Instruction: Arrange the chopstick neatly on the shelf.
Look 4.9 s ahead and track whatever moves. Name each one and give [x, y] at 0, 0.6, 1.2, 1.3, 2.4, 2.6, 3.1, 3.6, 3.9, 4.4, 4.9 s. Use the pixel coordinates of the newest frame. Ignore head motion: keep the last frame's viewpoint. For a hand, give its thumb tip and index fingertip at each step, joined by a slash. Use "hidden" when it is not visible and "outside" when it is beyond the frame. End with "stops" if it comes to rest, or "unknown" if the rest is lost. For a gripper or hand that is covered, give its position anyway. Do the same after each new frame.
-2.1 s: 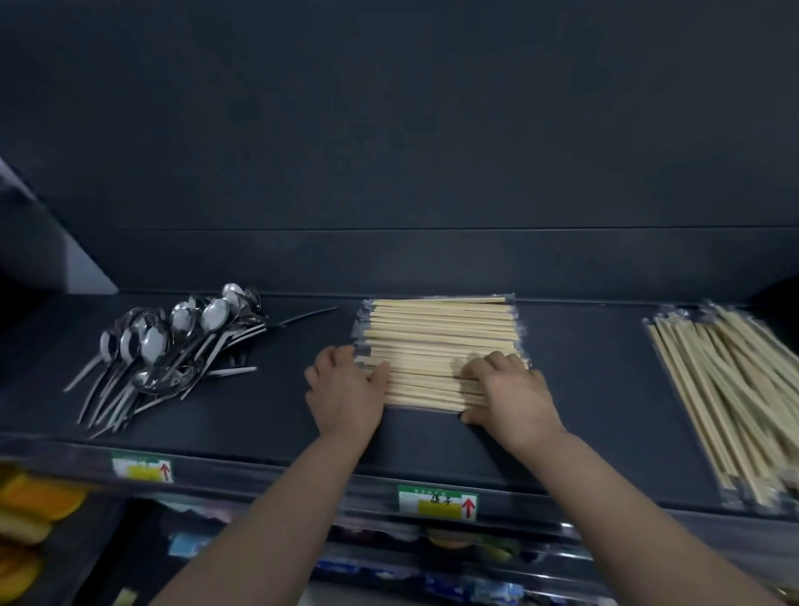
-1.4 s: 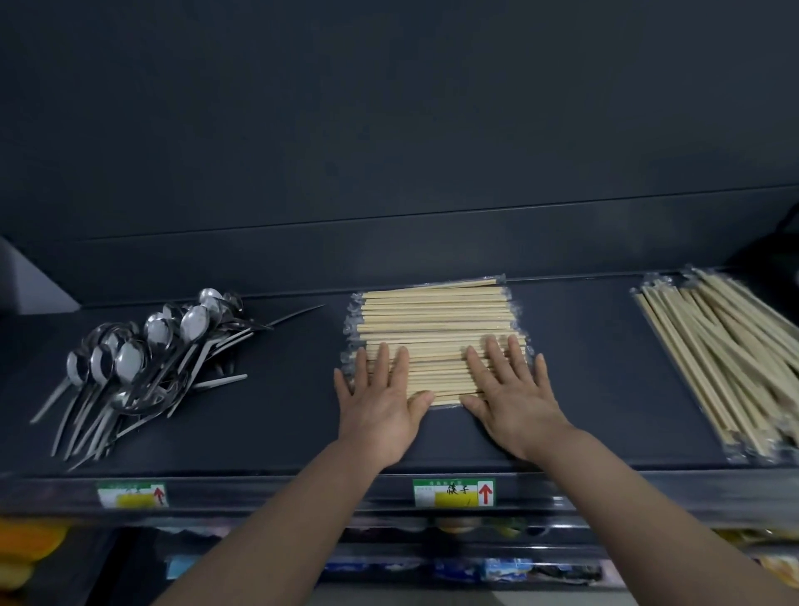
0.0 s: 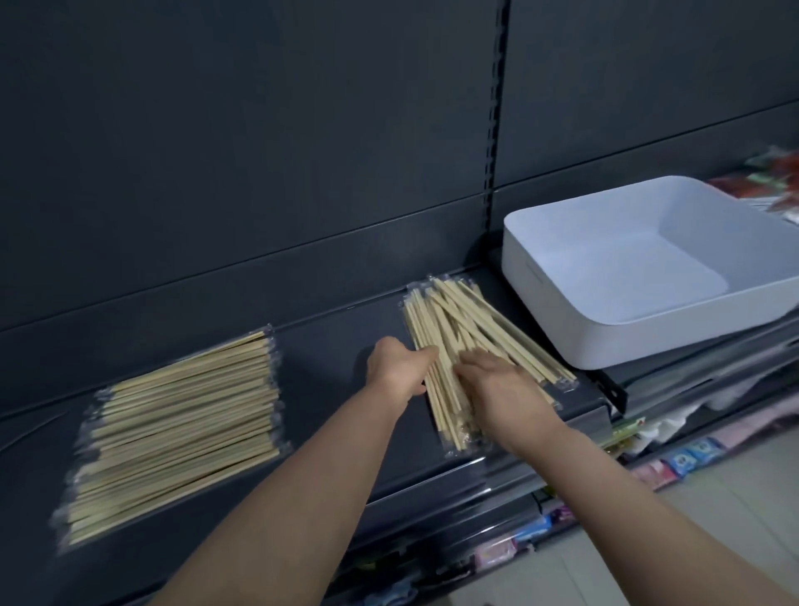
bundle of wrapped chopsticks: [434, 369] [408, 354] [368, 268] [357, 279] [156, 493] [151, 502] [166, 492] hidden hidden hidden hidden
left hand: [434, 345]/[409, 353] [417, 338]/[406, 342] [391, 291]/[385, 274] [385, 295]/[374, 276] [106, 509]/[59, 486] [98, 541]/[73, 491] [127, 524]/[129, 470] [119, 532]/[155, 500] [147, 525]/[162, 502] [215, 466]/[226, 453] [400, 377]/[398, 357]
right hand: [468, 396]/[450, 360] [463, 363]/[458, 340] [367, 354]/[360, 341] [356, 359]/[355, 342] [211, 504]/[187, 461] [175, 536]/[169, 473] [209, 489]/[202, 447] [242, 505]/[221, 491] [207, 504]/[212, 483] [294, 458]/[283, 458] [467, 366]/[467, 337]

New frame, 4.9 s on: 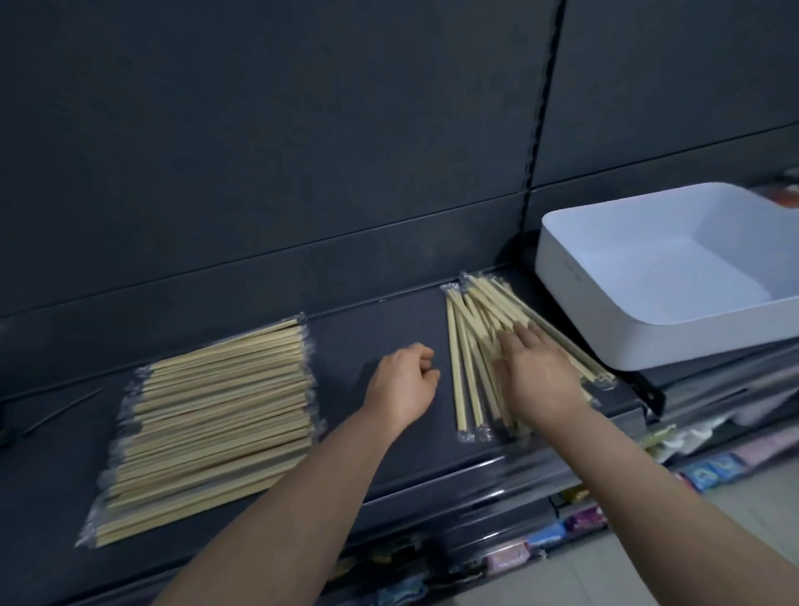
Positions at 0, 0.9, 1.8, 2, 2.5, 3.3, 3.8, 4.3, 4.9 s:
bundle of wrapped chopsticks: [481, 360] [473, 359] [439, 266] [424, 270] [424, 295] [277, 403] [196, 491] [197, 491] hidden
bundle of wrapped chopsticks: [539, 337] [498, 344] [494, 353] stops
left hand: [434, 368]/[432, 350] [496, 333]/[439, 330] [458, 278]/[458, 268] [460, 286]/[431, 270] [446, 289]/[440, 273] [241, 362]/[222, 370] [135, 500]/[124, 471] [180, 513]/[150, 455] [175, 478]/[148, 449]
right hand: [502, 361]/[502, 333] [532, 363]/[497, 329] [424, 350]/[427, 330] [436, 350]/[429, 329] [400, 355]/[403, 323] [334, 424]/[325, 416] [214, 517]/[233, 437] [220, 500]/[226, 444] [234, 467]/[250, 420]

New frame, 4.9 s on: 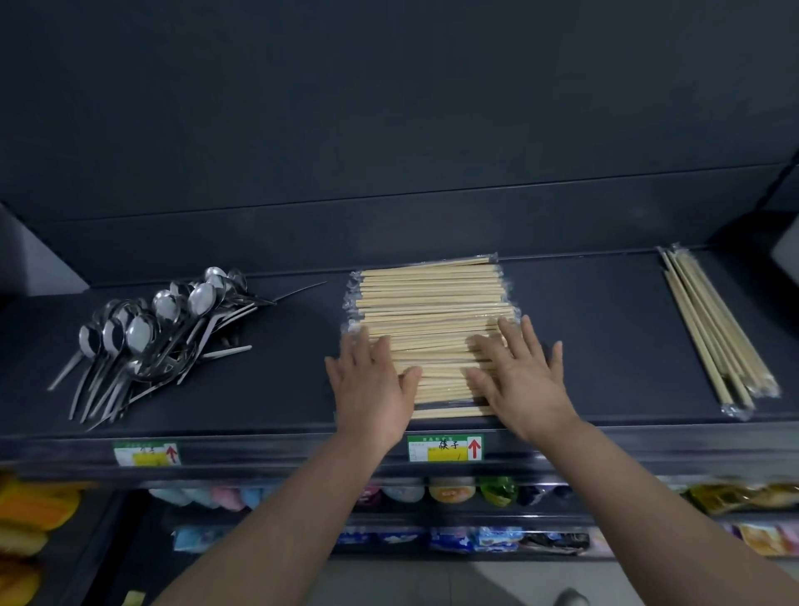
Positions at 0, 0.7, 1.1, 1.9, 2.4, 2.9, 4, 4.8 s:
bundle of wrapped chopsticks: [717, 329] [707, 326] [675, 325] [706, 189] [704, 244] [640, 262] [426, 367] [435, 357]
left hand: [415, 361]/[384, 334] [640, 323]/[634, 305] [725, 323]/[659, 296] [781, 234]/[772, 208] [784, 248]/[759, 235] [745, 254]/[672, 218] [361, 351]/[361, 341] [415, 362]/[388, 317]
right hand: [469, 364]/[473, 331] [734, 338]/[731, 311] [776, 354]/[733, 321] [693, 288]/[695, 272] [675, 310]/[682, 280] [622, 325]/[622, 312] [443, 379]/[444, 341] [448, 355]/[457, 309]

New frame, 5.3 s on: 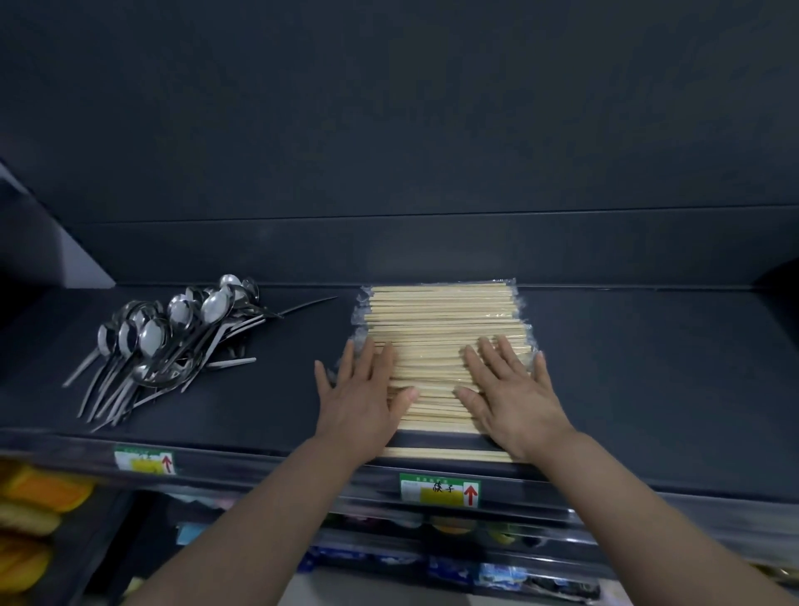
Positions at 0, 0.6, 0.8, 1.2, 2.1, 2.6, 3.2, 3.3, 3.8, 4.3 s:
left hand: [414, 386]/[391, 342] [413, 374]/[381, 341] [436, 383]/[406, 340] [446, 397]/[408, 343] [439, 417]/[411, 341] [382, 353]/[350, 326] [390, 317]/[355, 294] [393, 308]/[359, 287] [400, 295]/[376, 277] [400, 287]/[371, 271]
right hand: [460, 386]/[466, 342] [484, 379]/[482, 338] [480, 387]/[481, 345] [485, 403]/[489, 353] [460, 419]/[485, 352] [492, 363]/[509, 331] [476, 334]/[509, 302] [472, 321]/[504, 292] [472, 286]/[505, 274] [476, 293]/[503, 275]

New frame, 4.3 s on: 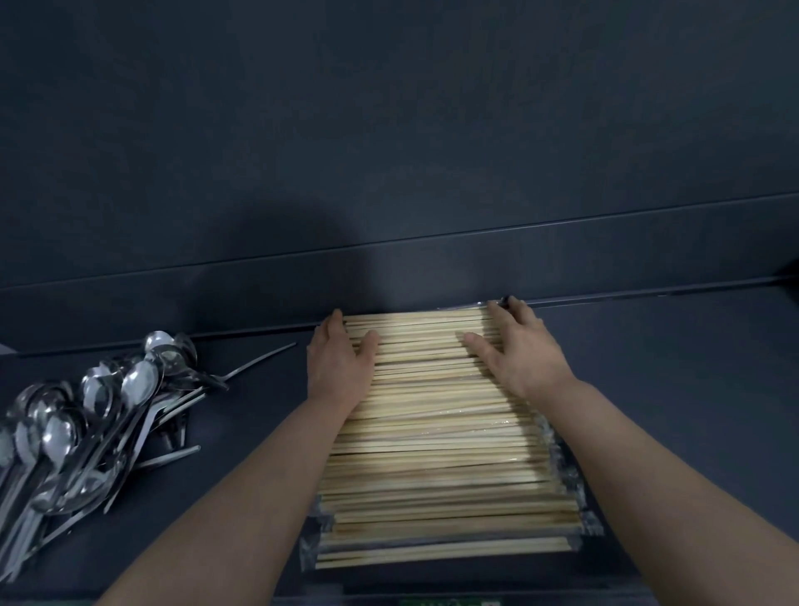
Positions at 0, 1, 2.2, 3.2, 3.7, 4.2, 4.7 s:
left hand: [370, 328]/[333, 308] [365, 379]/[323, 346] [375, 449]/[333, 402] [432, 495]/[407, 420] [408, 450]/[366, 389] [396, 419]/[355, 368] [392, 391]/[349, 349]
right hand: [465, 330]/[492, 297] [484, 392]/[504, 348] [494, 491]/[508, 420] [503, 500]/[510, 428] [512, 443]/[544, 381] [498, 417]/[530, 364] [493, 380]/[532, 333]

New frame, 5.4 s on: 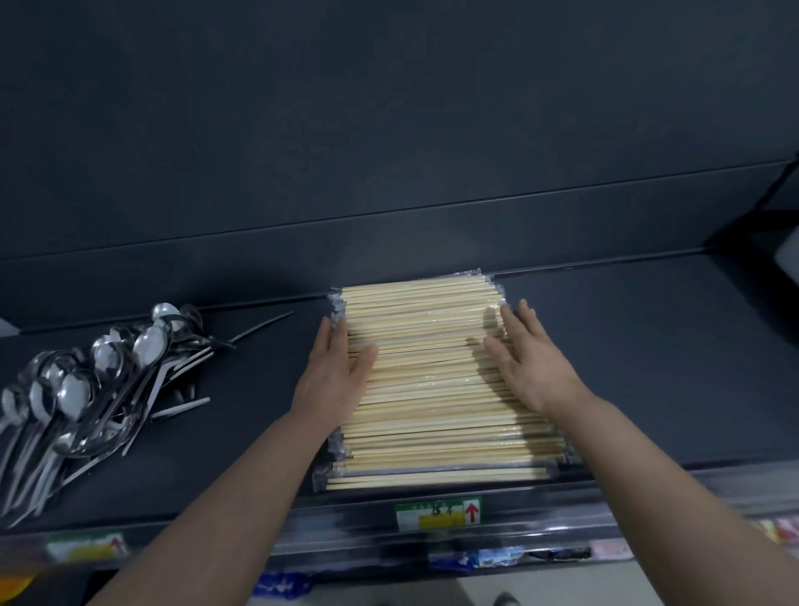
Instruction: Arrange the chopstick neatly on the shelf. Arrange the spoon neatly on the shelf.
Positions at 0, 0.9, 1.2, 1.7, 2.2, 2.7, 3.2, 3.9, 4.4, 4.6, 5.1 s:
pile of metal spoons: [96, 397] [96, 397] [96, 397] [96, 397] [96, 397] [96, 397] [93, 400] [162, 384] [223, 371] [227, 372] [218, 376]
left hand: [372, 343]/[340, 312] [362, 389]/[349, 352] [397, 407]/[387, 353] [423, 374]/[400, 326] [374, 357]/[376, 345] [148, 408]/[125, 371] [11, 426]/outside [111, 396]/[95, 356] [179, 376]/[164, 338] [179, 370]/[170, 335] [132, 362]/[137, 347]
right hand: [486, 335]/[505, 300] [484, 383]/[485, 345] [462, 407]/[460, 358] [458, 373]/[470, 331] [440, 355]/[432, 322] [229, 390]/[225, 355] [50, 411]/[87, 363] [127, 411]/[147, 366] [203, 396]/[217, 351] [211, 383]/[223, 353] [192, 369]/[185, 363]

